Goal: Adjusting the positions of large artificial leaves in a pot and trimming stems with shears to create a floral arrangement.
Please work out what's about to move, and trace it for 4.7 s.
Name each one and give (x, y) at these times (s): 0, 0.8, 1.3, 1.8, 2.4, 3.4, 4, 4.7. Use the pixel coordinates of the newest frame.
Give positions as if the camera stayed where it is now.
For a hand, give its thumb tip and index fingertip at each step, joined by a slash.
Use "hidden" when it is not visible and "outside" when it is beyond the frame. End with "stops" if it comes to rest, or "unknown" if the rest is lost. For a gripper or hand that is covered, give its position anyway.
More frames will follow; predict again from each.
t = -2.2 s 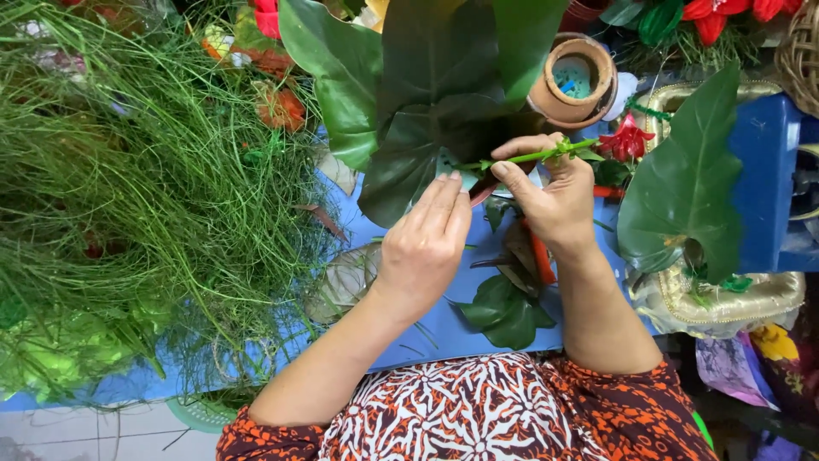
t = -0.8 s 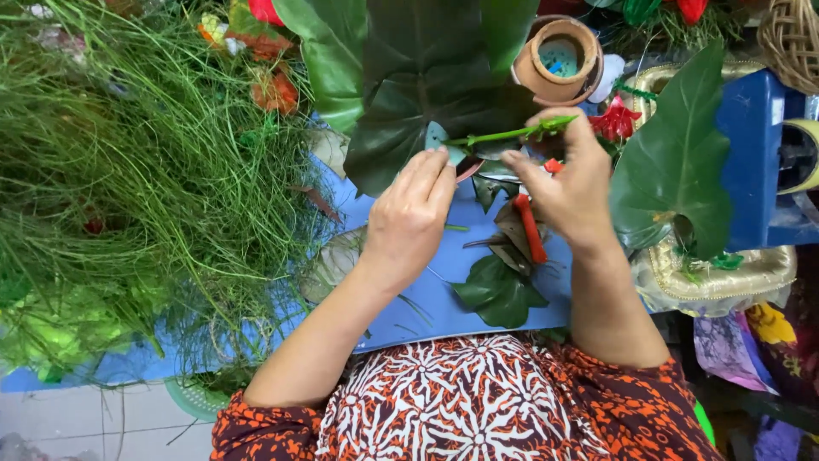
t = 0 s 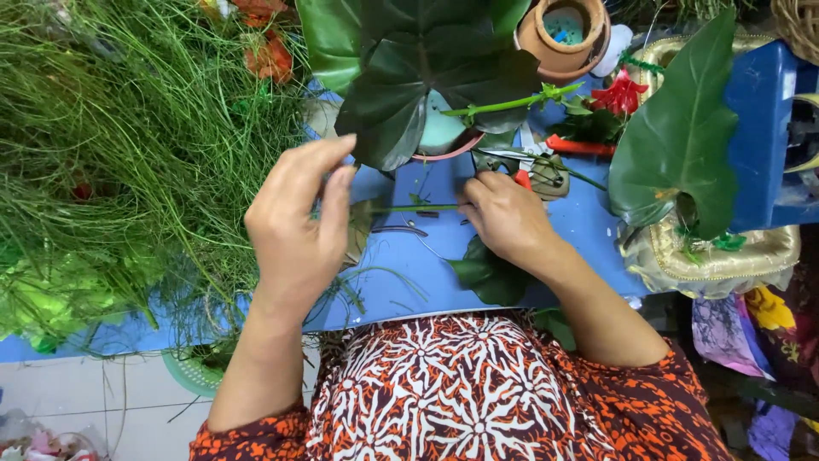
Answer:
knobby green stem: (512, 104) (512, 104) (512, 104) (512, 104) (514, 100) (507, 124) stops
smooth green stem: (416, 207) (376, 197) (354, 131) (370, 123) (374, 121) (367, 115) (371, 109) (378, 110)
left hand: (351, 170)/(362, 144) (377, 193)/(394, 186) (350, 123)/(371, 121) (366, 116)/(385, 113) (378, 118)/(389, 111) (367, 108)/(379, 111) (373, 105)/(381, 106) (382, 106)/(392, 106)
right hand: (464, 209)/(471, 202) (465, 191)/(466, 188) (409, 221)/(395, 179) (447, 215)/(442, 208) (505, 125)/(562, 74) (490, 123)/(483, 120) stops

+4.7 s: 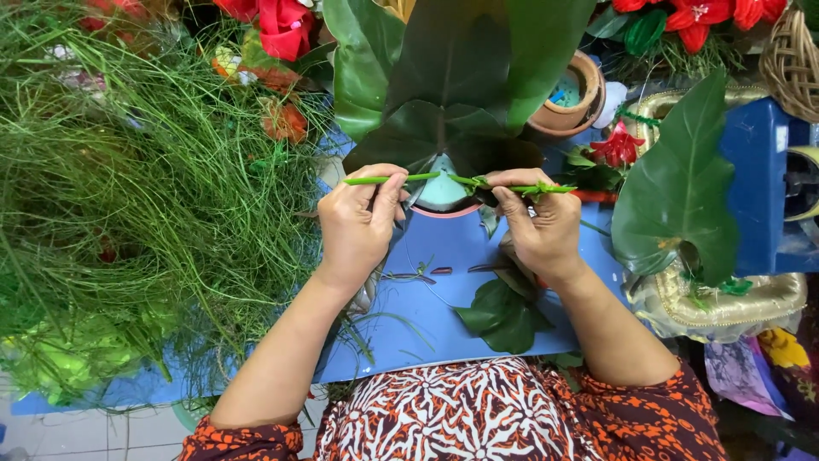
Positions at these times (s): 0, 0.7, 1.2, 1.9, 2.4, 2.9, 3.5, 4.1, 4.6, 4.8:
knobby green stem: (513, 188) (517, 193) (521, 187) (529, 189) (534, 190) (539, 184) (537, 189) (513, 261) stops
smooth green stem: (392, 178) (397, 186) (413, 172) (416, 180) (421, 183) (422, 187) (399, 203) (369, 269) stops
left hand: (395, 174)/(404, 173) (406, 178)/(410, 168) (417, 172)/(420, 168) (423, 186)/(418, 169) (406, 189)/(338, 142) (390, 173)/(339, 117) (379, 179)/(344, 134) (412, 191)/(353, 135) (432, 208)/(397, 162) (439, 200)/(409, 161)
right hand: (499, 183)/(491, 181) (497, 185)/(492, 181) (496, 182)/(491, 179) (498, 184)/(497, 176) (502, 182)/(508, 174) (511, 174)/(509, 174) (515, 170)/(513, 170) (539, 208)/(594, 142) (479, 225)/(482, 175) (478, 216)/(478, 180)

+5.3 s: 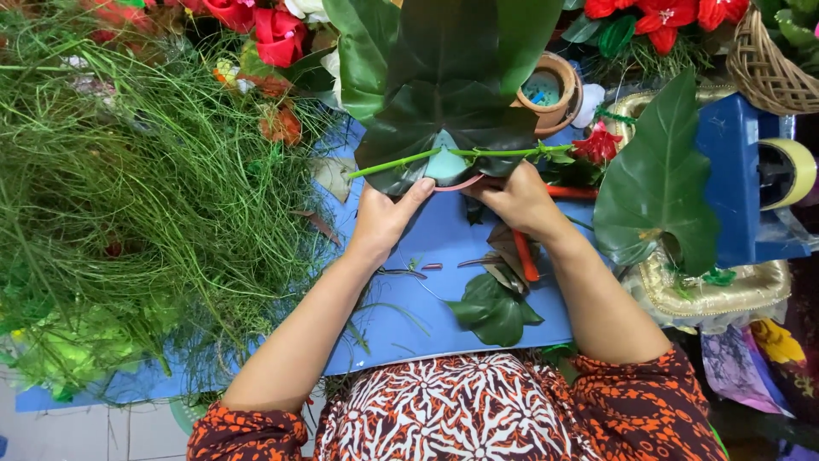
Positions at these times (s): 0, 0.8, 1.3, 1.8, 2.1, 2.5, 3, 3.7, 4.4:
pot with floral foam and large leaves: (443, 128) (396, 178) (372, 192) (360, 200) (367, 195) (367, 195) (377, 188) (385, 182) (411, 155)
small dark green leaf: hidden (496, 155) (496, 155) (496, 155) (496, 155) (508, 143) (476, 207) (503, 148) hidden
left hand: (433, 180)/(409, 154) (395, 248)/(388, 231) (375, 258)/(369, 236) (359, 271)/(350, 239) (362, 264)/(342, 224) (362, 261)/(335, 217) (357, 247)/(322, 198) (387, 248)/(336, 197) (422, 217)/(363, 181)
right hand: (454, 187)/(460, 172) (440, 229)/(433, 206) (434, 226)/(414, 201) (434, 231)/(409, 192) (444, 175)/(432, 156) (436, 149)/(435, 144) (469, 152)/(474, 148) (442, 180)/(448, 178) (503, 170)/(512, 170)

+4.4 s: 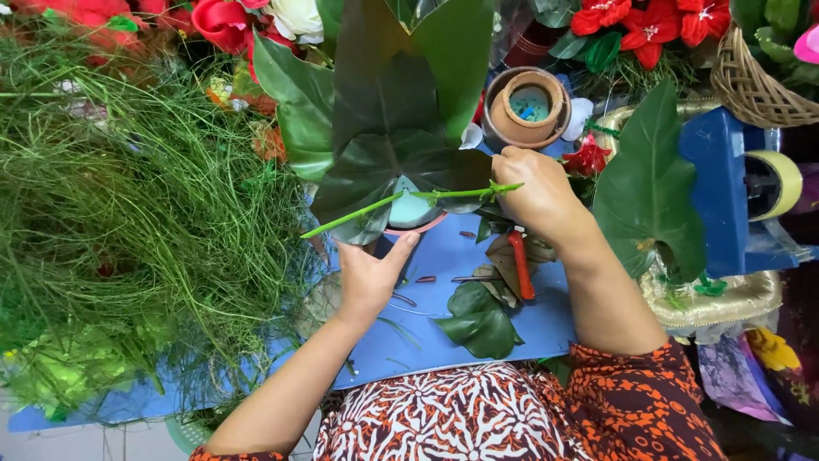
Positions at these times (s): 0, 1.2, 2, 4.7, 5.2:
pot with floral foam and large leaves: (403, 173) (422, 158) (427, 159) stops
left hand: (415, 235)/(356, 199) (441, 213)/(391, 179) (440, 219)/(395, 183) unknown
right hand: (495, 185)/(504, 185) (518, 152)/(529, 149) (477, 214)/(480, 170) (517, 260)/(538, 210) (530, 254)/(553, 212)

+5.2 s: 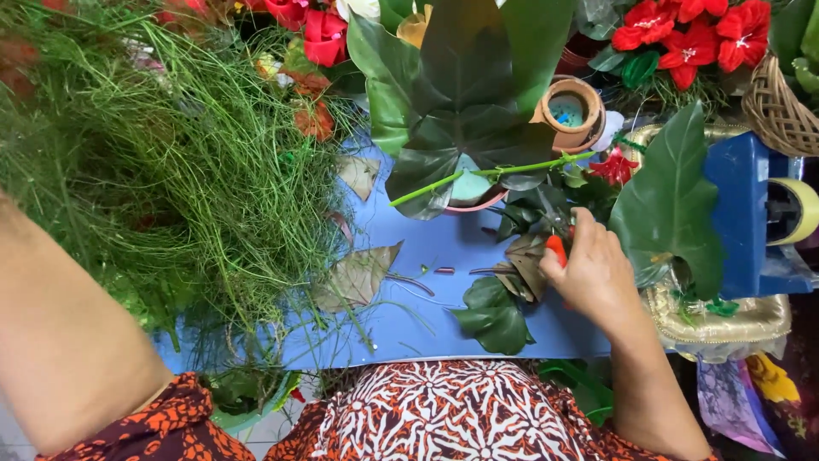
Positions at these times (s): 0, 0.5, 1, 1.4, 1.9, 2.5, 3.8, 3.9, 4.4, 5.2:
orange-handled shears: (557, 237) (581, 246) (606, 257) (565, 255) (543, 272) (414, 260) (389, 248) (389, 244) (382, 250) (383, 247)
long feathery fern stem: hidden hidden (30, 28) (22, 6) (46, 136) (208, 119) (232, 123) (228, 123) (259, 138) (267, 142)
right hand: (549, 253)/(576, 214) (575, 276)/(592, 220) (581, 276)/(587, 227) (545, 272)/(542, 228) (523, 282)/(513, 236) (411, 290)/(395, 260) (386, 261)/(375, 253) (385, 261)/(376, 253) (376, 273)/(372, 247) (375, 260)/(376, 253)

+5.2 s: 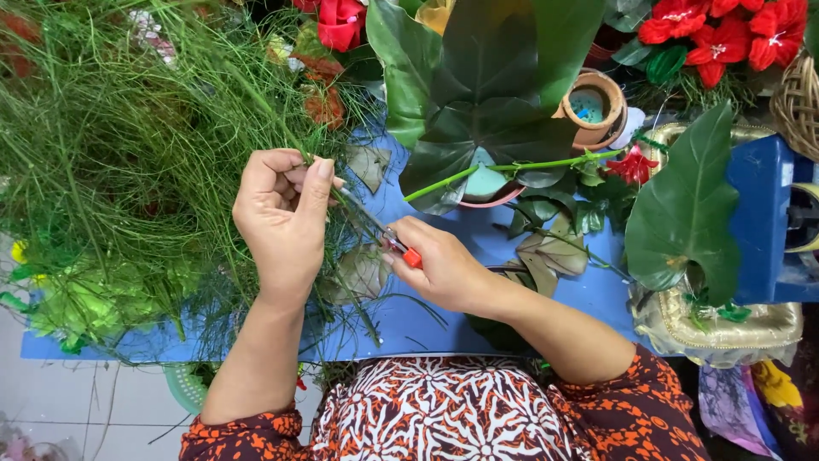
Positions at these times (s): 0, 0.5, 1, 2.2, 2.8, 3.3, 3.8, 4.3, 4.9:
orange-handled shears: (397, 243) (400, 249) (396, 261) (400, 249) (400, 244) (398, 258) (397, 255) (398, 250) (411, 239)
long feathery fern stem: (282, 131) (215, 128) (232, 121) (273, 122) (279, 125) (192, 128) (231, 123) (234, 124) (255, 124)
left hand: (323, 160)/(308, 164) (253, 148)/(269, 145) (268, 150)/(288, 144) (309, 155)/(322, 152) (320, 157)/(331, 156) (226, 144)/(238, 137) (270, 146)/(277, 143) (276, 146)/(282, 146) (291, 150)/(292, 155)
right hand: (387, 256)/(388, 248) (392, 268)/(400, 271) (385, 277)/(391, 280) (386, 267)/(394, 266) (390, 258)/(398, 262) (389, 279)/(400, 276) (388, 274)/(398, 274) (389, 267)/(393, 269) (394, 258)/(400, 257)

